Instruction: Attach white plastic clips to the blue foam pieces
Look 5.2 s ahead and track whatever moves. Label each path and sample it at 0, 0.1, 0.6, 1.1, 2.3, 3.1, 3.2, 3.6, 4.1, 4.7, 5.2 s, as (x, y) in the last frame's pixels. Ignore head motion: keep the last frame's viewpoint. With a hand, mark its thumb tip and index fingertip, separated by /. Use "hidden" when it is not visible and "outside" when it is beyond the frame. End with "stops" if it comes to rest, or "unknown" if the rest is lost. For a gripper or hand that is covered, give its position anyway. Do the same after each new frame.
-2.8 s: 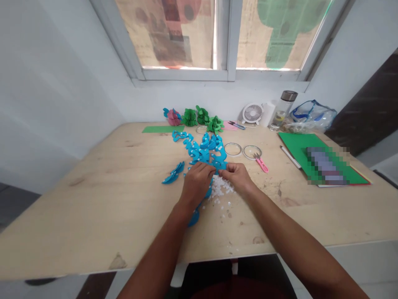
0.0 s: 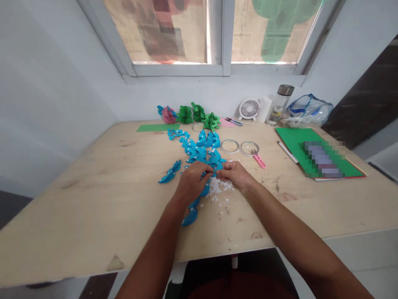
left hand: (210, 173)/(213, 174) (210, 173)/(213, 175) (211, 171)/(214, 172) (211, 169)/(213, 168) (207, 168)/(210, 168) (209, 169)/(211, 170) (209, 169)/(210, 170) (212, 172)/(212, 175) (206, 170)/(202, 175) (209, 169)/(209, 164) (210, 169)/(215, 166)
right hand: (215, 173)/(218, 176) (215, 173)/(217, 175) (215, 171)/(219, 175) (216, 168)/(219, 172) (216, 167)/(221, 172) (215, 169)/(222, 175) (215, 169)/(220, 175) (218, 165)/(222, 171) (217, 166)/(220, 171) (215, 167)/(219, 173) (217, 164)/(220, 170)

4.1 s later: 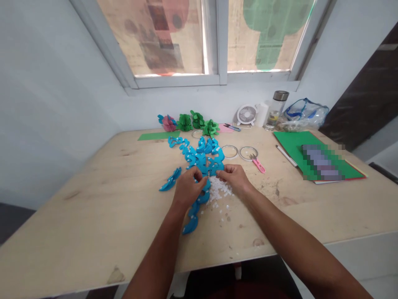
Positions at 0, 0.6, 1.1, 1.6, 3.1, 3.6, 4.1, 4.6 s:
left hand: (206, 177)/(202, 182) (208, 175)/(208, 171) (209, 176)/(214, 172) (212, 179)/(220, 171) (201, 166)/(204, 163) (207, 167)/(206, 162) (215, 163)/(213, 159) (212, 164)/(210, 160)
right hand: (216, 172)/(219, 177) (214, 173)/(219, 179) (216, 170)/(220, 176) (220, 168)/(222, 173) (211, 178)/(219, 185) (211, 179)/(219, 185) (213, 177)/(214, 180) (211, 181)/(215, 184)

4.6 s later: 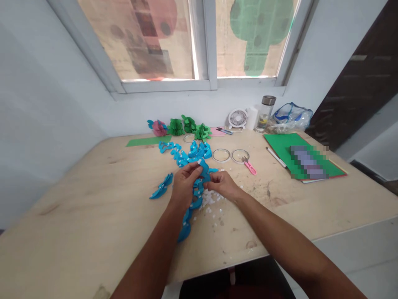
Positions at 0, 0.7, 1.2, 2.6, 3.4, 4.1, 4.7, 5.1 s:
blue curved foam piece assembly: (205, 172) (205, 177) (208, 178) (209, 182) stops
left hand: (203, 169)/(202, 165) (209, 173)/(206, 169) (211, 175)/(208, 168) (205, 174)/(207, 174) (205, 175)/(207, 175) (206, 172)/(208, 173) (207, 173)/(207, 177) (206, 173)/(206, 178)
right hand: (203, 186)/(207, 189) (208, 174)/(206, 174) (211, 172)/(209, 173) (210, 177)/(209, 180) stops

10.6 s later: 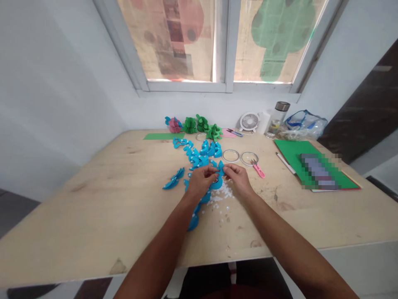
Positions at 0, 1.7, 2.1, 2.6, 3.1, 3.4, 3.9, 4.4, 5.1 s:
blue crescent foam piece: (173, 179) (178, 175) (194, 168) (208, 164) (210, 165) (216, 169) stops
left hand: (219, 175)/(220, 173) (177, 178)/(175, 177) (198, 171)/(193, 166) (215, 168)/(211, 163) (212, 169)/(209, 167) (219, 174)/(217, 174) (221, 175)/(220, 175) (218, 174)/(219, 175) (216, 174)/(217, 176)

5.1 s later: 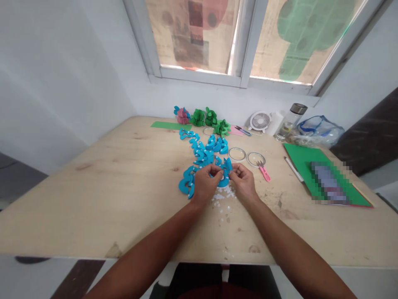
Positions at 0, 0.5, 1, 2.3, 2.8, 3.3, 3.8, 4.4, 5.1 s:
left hand: (222, 173)/(223, 174) (222, 172)/(222, 170) (222, 172)/(224, 169) (222, 172)/(223, 164) (222, 172)/(224, 160) (221, 172)/(226, 161) (222, 173)/(227, 162) (222, 173)/(227, 163) (223, 174)/(230, 165)

